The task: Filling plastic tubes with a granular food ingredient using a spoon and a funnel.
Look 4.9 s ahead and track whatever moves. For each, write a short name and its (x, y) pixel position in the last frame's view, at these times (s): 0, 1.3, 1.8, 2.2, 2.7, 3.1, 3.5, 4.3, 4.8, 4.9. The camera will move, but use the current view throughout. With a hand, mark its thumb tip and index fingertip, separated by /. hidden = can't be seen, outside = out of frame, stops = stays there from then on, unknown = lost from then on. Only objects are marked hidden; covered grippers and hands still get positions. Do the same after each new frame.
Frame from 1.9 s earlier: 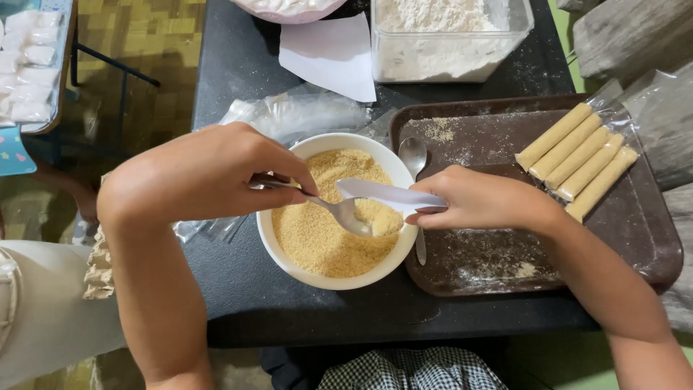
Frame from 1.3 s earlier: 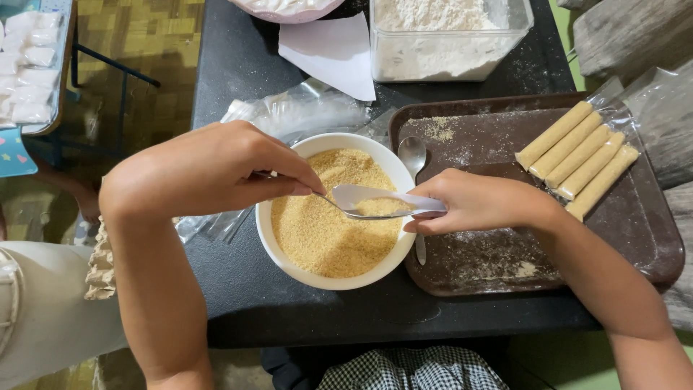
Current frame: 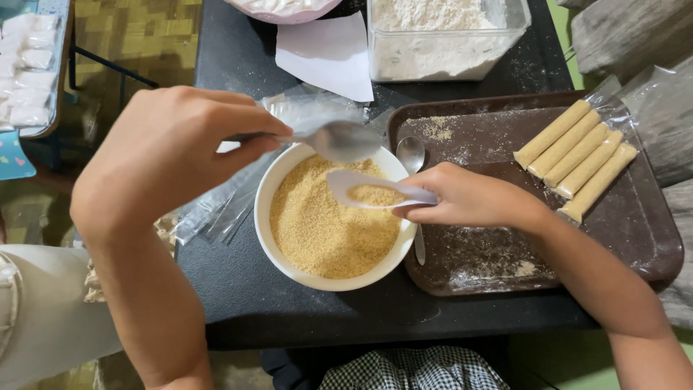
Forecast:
large metal spoon: (303, 139) (302, 152) (305, 161) (299, 164) (318, 201) (323, 208) (321, 190) (332, 202) (329, 193) (328, 199)
white rolled paper funnel: (382, 191) (650, 65) (666, 76) (618, 59) (392, 175) (393, 174) (393, 189) (387, 193) (387, 177) (391, 157)
clear plastic tube with yellow granules: hidden (511, 197) (509, 174) (516, 186) (510, 229) (509, 226) (503, 229) (501, 227) stops
left hand: (276, 140)/(278, 144) (273, 159)/(281, 152) (277, 164)/(287, 162) (272, 166)/(286, 170) (302, 197)/(314, 199) (305, 199)/(320, 204) (292, 193)/(311, 186) (301, 193)/(316, 203) (293, 191)/(312, 190) (298, 197)/(314, 198)
right hand: (401, 216)/(407, 221) (558, 124)/(560, 151) (569, 113)/(569, 129) (528, 113)/(550, 144) (428, 205)/(409, 190) (419, 207)/(419, 204) (404, 224)/(425, 224) (401, 220)/(433, 219) (410, 203)/(420, 210) (403, 196)/(405, 202)

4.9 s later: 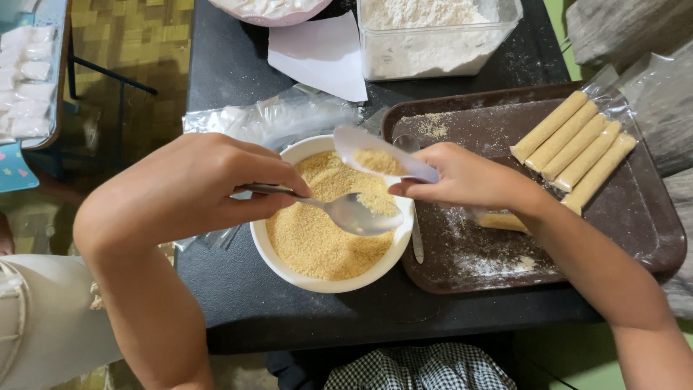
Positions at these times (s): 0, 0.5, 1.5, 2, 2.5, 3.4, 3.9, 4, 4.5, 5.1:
large metal spoon: (318, 204) (318, 205) (307, 188) (328, 201) (305, 204) (313, 198) (317, 195) (317, 194) (312, 193) (306, 205)
white rolled paper funnel: (384, 157) (391, 140) (388, 142) (376, 158) (374, 169) (371, 179) (369, 182) (369, 181) (375, 165) (392, 153)
clear plastic tube with yellow granules: (498, 220) (480, 215) (461, 210) (454, 212) hidden hidden hidden hidden (452, 215) (453, 215)
left hand: (287, 203)/(304, 203) (283, 204)/(302, 204) (283, 187)/(293, 192) (313, 202)/(315, 204) (273, 207)/(287, 202) (284, 195)/(294, 196) (298, 193)/(300, 193) (296, 193)/(299, 191) (289, 197)/(289, 197) (282, 209)/(286, 207)
right hand: (397, 197)/(400, 202) (389, 188)/(418, 193) (393, 184)/(396, 185) (396, 195)/(390, 183) (395, 206)/(388, 195) (398, 207)/(396, 205) (390, 207)/(396, 206) (391, 206)/(392, 202) (391, 200)/(390, 202) (388, 196)/(423, 200)

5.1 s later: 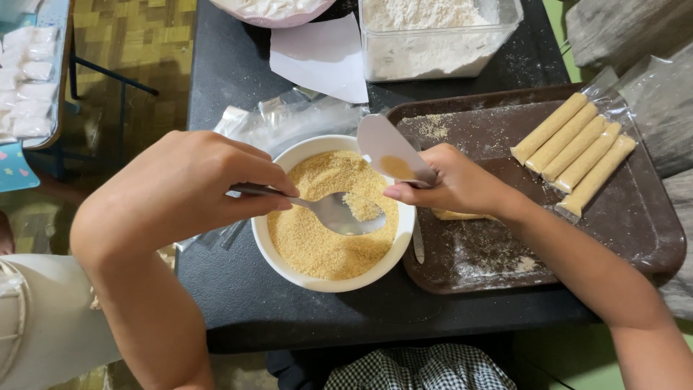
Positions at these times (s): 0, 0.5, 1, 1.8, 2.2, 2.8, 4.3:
large metal spoon: (309, 204) (307, 202) (324, 198) (317, 209) (308, 183) (324, 174) (317, 215)
white rolled paper funnel: (394, 153) (410, 146) (376, 161) (373, 164) (373, 167) (374, 168) (383, 162)
left hand: (285, 208)/(289, 206) (286, 209)/(288, 204) (286, 183)/(283, 208) (287, 208)/(303, 212) (281, 185)/(294, 184) (301, 171)/(311, 169) (281, 195)/(295, 186)
right hand: (390, 196)/(425, 200) (393, 191)/(431, 195) (395, 195)/(394, 193) (396, 199)/(397, 198) (397, 202)/(391, 194) stops

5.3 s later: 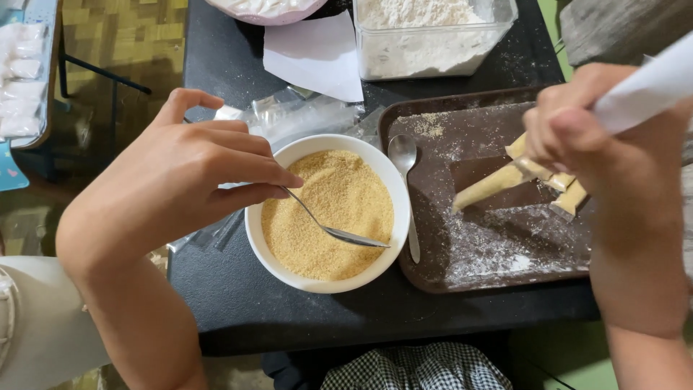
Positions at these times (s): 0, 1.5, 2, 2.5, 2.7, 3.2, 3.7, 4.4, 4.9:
large metal spoon: (314, 219) (310, 217) (302, 201) (310, 202) (310, 203) (313, 205) (308, 200) (318, 212) (321, 207)
white rolled paper funnel: (648, 89) (365, 190) (367, 200) (361, 194) (360, 195) (359, 196) (360, 190) (385, 139) (464, 70)
clear plastic tube with yellow granules: (500, 181) hidden hidden hidden hidden hidden hidden (480, 206) (486, 191)
left hand: (283, 202)/(292, 194) (295, 208)/(297, 214) (269, 194)/(281, 192) (275, 195)/(285, 192) (273, 195)/(285, 192) (277, 194)/(287, 190) (269, 196)/(286, 189) (281, 207)/(282, 201) (285, 203)/(290, 199)
right hand: (555, 120)/(563, 151) (398, 214)/(402, 209) (388, 226)/(398, 227) (384, 222)/(389, 226) (383, 223)/(409, 226) (383, 221)/(397, 226) (385, 217)/(404, 222) (402, 186)/(411, 196) (442, 147)/(455, 160)

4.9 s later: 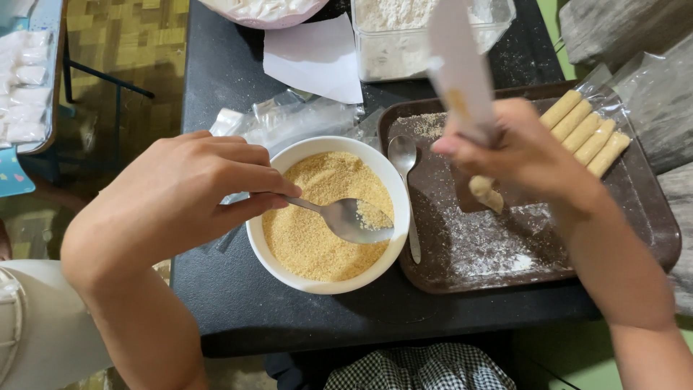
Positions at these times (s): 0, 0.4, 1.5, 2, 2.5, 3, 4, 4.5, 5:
large metal spoon: (318, 208) (318, 207) (316, 191) (322, 217) (306, 206) (316, 199) (303, 206) (314, 218) (317, 220)
white rolled paper funnel: (460, 70) (661, 59) (463, 79) (370, 182) (365, 185) (364, 186) (374, 148) (449, 72) (632, 27)
clear plastic tube with yellow granules: (484, 191) (510, 170) (515, 183) hidden hidden hidden hidden (486, 193) (497, 165)
left hand: (283, 205)/(287, 200) (282, 205)/(290, 197) (272, 157)/(269, 189) (309, 212)/(314, 216) (267, 201)/(285, 199) (287, 191)/(296, 189) (265, 212)/(287, 200) (275, 219)/(294, 210) (280, 222)/(300, 211)
right hand: (440, 147)/(453, 159) (573, 85)/(594, 128) (475, 136)/(465, 128) (402, 206)/(403, 205) (395, 212)/(390, 211) (396, 212)/(398, 214) (393, 190)/(398, 195) (433, 150)/(444, 163) (561, 45)/(552, 89)

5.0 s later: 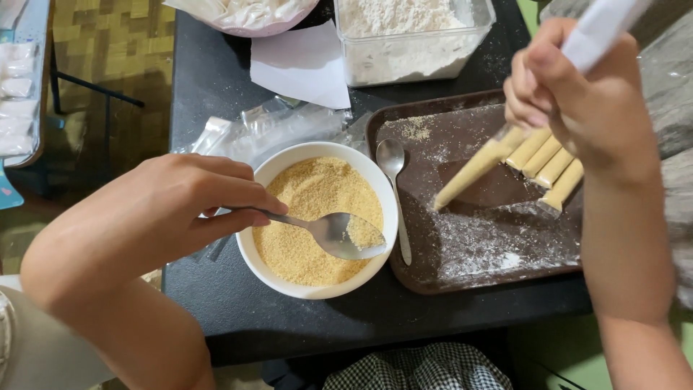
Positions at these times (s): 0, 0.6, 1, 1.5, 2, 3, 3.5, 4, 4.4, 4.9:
large metal spoon: (304, 224) (308, 224) (309, 227) (312, 227) (312, 225) (309, 224) (292, 213) (279, 228) stops
white rolled paper funnel: (598, 29) (568, 25) (596, 22) (575, 29) (596, 23) (476, 110) (404, 108) (377, 99) (382, 92) (382, 90)
clear plastic tube with yellow granules: (479, 165) (491, 133) (512, 116) stops
left hand: (267, 228)/(287, 216) (272, 226)/(292, 217) (273, 229)/(296, 221) (277, 231)/(299, 220) (278, 228)/(295, 219) (272, 226)/(294, 216) (241, 198)/(247, 213) (277, 166)/(289, 160) (233, 140)/(229, 126) (210, 124)/(190, 137)
right hand: (533, 48)/(527, 91) (536, 30)/(535, 51) (575, 20)/(565, 40) (551, 38)/(539, 60) (565, 28)/(553, 45) (499, 126)/(476, 132) (436, 135)/(410, 138) (401, 120)/(411, 156) (407, 109)/(412, 153) (410, 120)/(404, 155)

